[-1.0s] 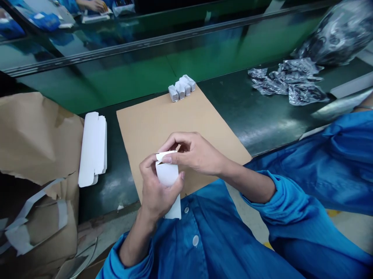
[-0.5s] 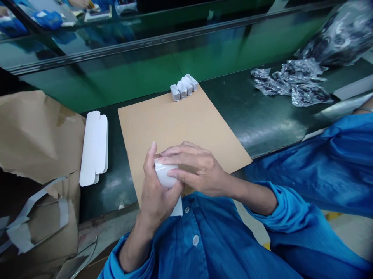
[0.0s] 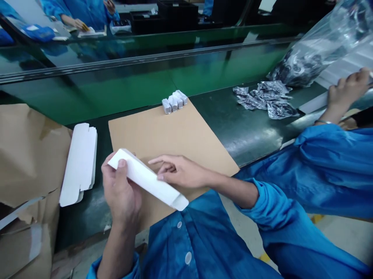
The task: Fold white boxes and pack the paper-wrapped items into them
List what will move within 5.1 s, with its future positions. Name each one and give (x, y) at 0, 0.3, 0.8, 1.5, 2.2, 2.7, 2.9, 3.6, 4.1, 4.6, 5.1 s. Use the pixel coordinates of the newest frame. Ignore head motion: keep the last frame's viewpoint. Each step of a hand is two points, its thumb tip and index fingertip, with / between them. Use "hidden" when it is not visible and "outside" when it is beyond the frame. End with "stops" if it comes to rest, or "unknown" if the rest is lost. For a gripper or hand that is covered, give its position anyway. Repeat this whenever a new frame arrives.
white folding box: (149, 180) (155, 159) (152, 179) (150, 181) (151, 184) (149, 185) (148, 184) (146, 185) (144, 184) (224, 138) (229, 135)
white folding box: (78, 164) (78, 164) (78, 164) (78, 164) (78, 164) (78, 164) (78, 164) (78, 164) (78, 164) (79, 154) (144, 148)
small paper-wrapped item: (167, 106) (165, 111) (164, 117) (165, 143) (189, 145) (195, 157) (189, 171) (182, 171) hidden hidden hidden
left hand: (126, 160)/(117, 152) (147, 176)/(153, 155) (167, 183)/(173, 166) (169, 182)/(172, 167) (177, 183)/(184, 171) (168, 186)/(185, 182) (167, 188)/(183, 188) (170, 188)/(179, 185) (175, 180)/(183, 169) (83, 172)/(81, 166) (152, 196)/(139, 177)
right hand: (155, 178)/(147, 163) (165, 111)/(157, 107) (174, 115)/(169, 116) (176, 148)/(170, 139) (192, 155)/(189, 146) (195, 169)/(192, 158) (190, 182)/(184, 172) (181, 179)/(176, 165) (175, 178)/(173, 158) (225, 119)/(226, 106) (146, 163)/(146, 156)

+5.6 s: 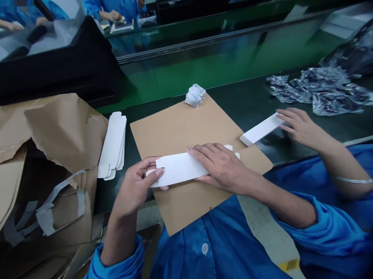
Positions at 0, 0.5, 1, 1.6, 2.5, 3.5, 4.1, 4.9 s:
white folding box: (189, 166) (195, 165) (194, 131) (178, 182) (182, 181) (174, 173) (159, 172) (161, 174)
small paper-wrapped item: (192, 98) (192, 98) (192, 98) (192, 98) (192, 98) (185, 104) (188, 126) (189, 169)
left hand: (166, 166)/(167, 159) (174, 170)/(172, 162) (164, 168)/(147, 141) (187, 173)/(178, 156) (190, 172)/(167, 139) (161, 143)/(155, 144) (177, 180)/(174, 162) (178, 177)/(192, 177)
right hand: (194, 176)/(187, 152) (200, 173)/(189, 153) (199, 151)/(203, 133) (194, 132)/(188, 137) (182, 155)/(177, 154) (191, 109)/(189, 104) (191, 130)/(184, 123) (197, 171)/(186, 158)

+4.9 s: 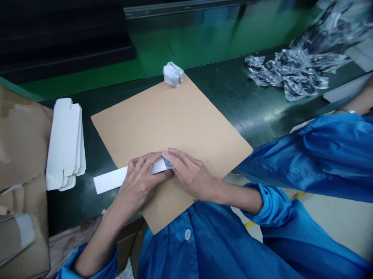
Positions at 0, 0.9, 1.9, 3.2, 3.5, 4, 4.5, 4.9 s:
white folding box: (133, 174) (247, 103) (253, 106) stops
white folding box: (63, 143) (55, 133) (172, 169) (145, 183) (149, 190) (150, 189) (153, 191) (141, 169)
small paper-wrapped item: (171, 75) (171, 75) (171, 75) (171, 75) (171, 75) (171, 75) (171, 75) (177, 66)
left hand: (156, 173)/(172, 170) (76, 155)/(64, 148) (140, 172)/(139, 165) (161, 163)/(132, 139) (162, 171)/(151, 157) (168, 169)/(114, 138) (167, 170)/(146, 137) (119, 137)/(116, 136)
right hand: (176, 164)/(163, 151) (264, 84)/(261, 80) (169, 184)/(156, 154) (150, 194)/(143, 154) (167, 130)/(160, 131) (149, 162)/(148, 155) (157, 172)/(144, 170) (177, 68)/(174, 54)

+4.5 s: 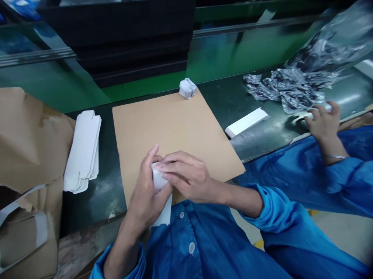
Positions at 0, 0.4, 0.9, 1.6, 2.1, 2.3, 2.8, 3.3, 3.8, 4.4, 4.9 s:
white folding box: (162, 192) (149, 175) (158, 177) (155, 180) (148, 180) (149, 176) (151, 175) (151, 175) (148, 168) (144, 169) (140, 170)
small paper-wrapped item: (185, 89) (183, 86) (165, 109) (173, 118) (178, 137) (177, 119) (182, 130) (167, 122) stops
small paper-wrapped item: (192, 87) (192, 87) (192, 87) (174, 128) (184, 148) (191, 113) (190, 122) (202, 127) (197, 144) (177, 162) hidden
left hand: (173, 176)/(157, 146) (133, 146)/(129, 145) (142, 147)/(136, 146) (165, 198)/(173, 179) (171, 180)/(164, 162) (170, 177)/(160, 160) (187, 148)/(171, 123) (170, 138)/(158, 114) (163, 171)/(182, 167) (161, 173)/(177, 174) (169, 171)/(180, 165)
right hand: (165, 176)/(154, 174) (183, 88)/(181, 76) (178, 92)/(176, 87) (178, 137)/(172, 127) (184, 153)/(179, 141) (183, 124)/(185, 122) (185, 111)/(182, 121) (200, 117)/(204, 120) (200, 152)/(194, 140) (181, 168)/(174, 162) (174, 164)/(170, 154)

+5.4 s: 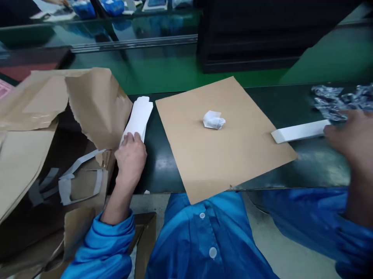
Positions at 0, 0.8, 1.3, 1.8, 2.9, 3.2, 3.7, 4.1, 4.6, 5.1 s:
white folding box: (302, 131) (352, 138) (352, 138) (352, 138) hidden hidden hidden hidden hidden hidden
white folding box: (138, 122) (210, 173) (221, 177) (201, 154) (211, 183) (217, 182) (209, 184) (206, 182) (200, 188) (189, 151)
left hand: (143, 137)/(142, 134) (187, 162)/(182, 154) (190, 175)/(191, 169) (216, 179)/(180, 137) (220, 183)/(222, 169) (224, 186)/(224, 170) (221, 181)/(212, 161) (215, 178)/(205, 158) (211, 180)/(209, 154) (169, 129)/(170, 124)
right hand: (318, 117)/(324, 99) (221, 179)/(216, 161) (222, 188)/(213, 167) (215, 176)/(221, 149) (240, 151)/(229, 158) (245, 153)/(235, 163) (222, 171)/(217, 163) (221, 170)/(214, 166) (216, 184)/(203, 169) (230, 123)/(215, 112)

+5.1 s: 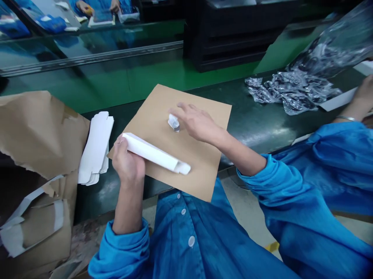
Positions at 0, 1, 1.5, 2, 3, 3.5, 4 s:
white folding box: (154, 153) (146, 168) (142, 171) (141, 173) (195, 145) (232, 125) hidden
small paper-wrapped item: (174, 122) (187, 152) (177, 155) (174, 156) hidden hidden hidden
brown cardboard sheet: (176, 138) (176, 138) (176, 138) (176, 138) (167, 141) (175, 141) (111, 224)
left hand: (127, 137)/(128, 132) (169, 164)/(179, 163) (169, 167)/(176, 167) (167, 166)/(174, 160) (195, 175)/(188, 159) (202, 174)/(186, 156) (150, 264)/(139, 238)
right hand: (182, 120)/(167, 113) (193, 156)/(185, 146) (180, 158)/(175, 154) (176, 163)/(170, 152) unknown

